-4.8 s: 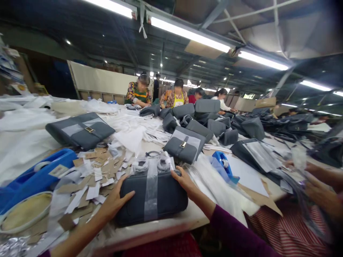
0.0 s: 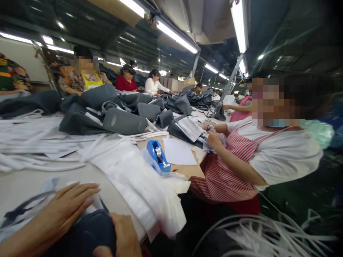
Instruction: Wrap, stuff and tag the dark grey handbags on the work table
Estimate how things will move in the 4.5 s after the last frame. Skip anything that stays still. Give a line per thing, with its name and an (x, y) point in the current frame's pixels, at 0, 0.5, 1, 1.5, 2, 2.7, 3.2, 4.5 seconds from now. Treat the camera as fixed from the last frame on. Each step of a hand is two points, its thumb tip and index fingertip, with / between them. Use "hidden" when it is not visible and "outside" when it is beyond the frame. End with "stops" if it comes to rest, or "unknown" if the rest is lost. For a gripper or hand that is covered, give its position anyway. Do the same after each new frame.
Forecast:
dark grey handbag with wrapped handles: (80, 232) outside (98, 230) (88, 231) (68, 249) outside (89, 242) (66, 255)
left hand: (91, 204)/(105, 192) (100, 199)/(109, 198) (99, 208)/(110, 202) (104, 219)/(118, 200) (106, 229)/(108, 219) (100, 217)/(96, 218) (102, 210)/(95, 215) (104, 220)/(98, 220)
right hand: outside/(111, 214) outside/(112, 241) (128, 222)/(130, 202) (104, 224)/(116, 190) unknown

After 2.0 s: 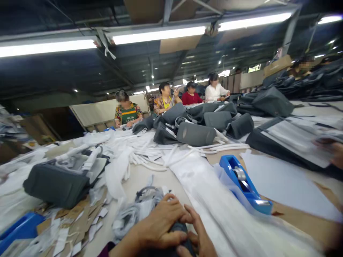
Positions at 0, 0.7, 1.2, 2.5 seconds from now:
dark grey handbag with wrapped handles: (161, 236) (167, 255) (175, 244) (159, 238)
left hand: (186, 238)/(185, 225) (180, 222)/(176, 218) (182, 216)/(175, 215) (183, 226)/(177, 220)

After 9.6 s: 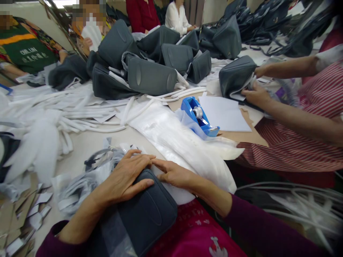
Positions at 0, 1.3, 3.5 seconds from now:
dark grey handbag with wrapped handles: (137, 211) (139, 207) outside
left hand: (153, 182)/(155, 169) (152, 179)/(156, 175) outside
right hand: (158, 182)/(142, 163) (157, 184)/(158, 184) outside

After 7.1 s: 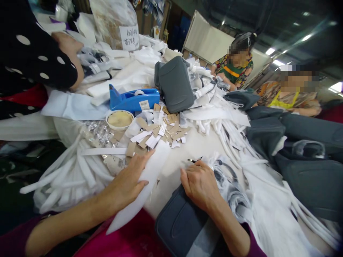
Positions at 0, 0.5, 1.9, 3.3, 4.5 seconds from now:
dark grey handbag with wrapped handles: (193, 225) (194, 218) (195, 223) (201, 221) (211, 234)
white foam sheet: (142, 186) (155, 204) (175, 185) hidden hidden
left hand: (146, 179)/(154, 153) (176, 191)/(183, 171) (171, 193)/(171, 195) (187, 212)/(177, 202) (200, 196)/(193, 172)
right hand: (181, 170)/(186, 184) (191, 171)/(194, 188) (181, 169)/(187, 183) (180, 176)/(189, 185) outside/(258, 249)

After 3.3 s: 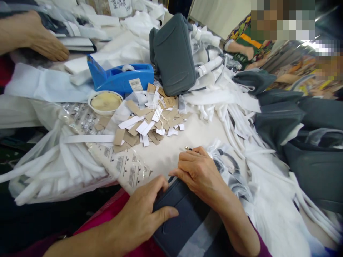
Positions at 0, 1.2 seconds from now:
dark grey handbag with wrapped handles: (193, 221) (205, 231)
left hand: (178, 208)/(168, 197) (195, 191)/(189, 163)
right hand: (171, 168)/(183, 179) outside/(256, 246)

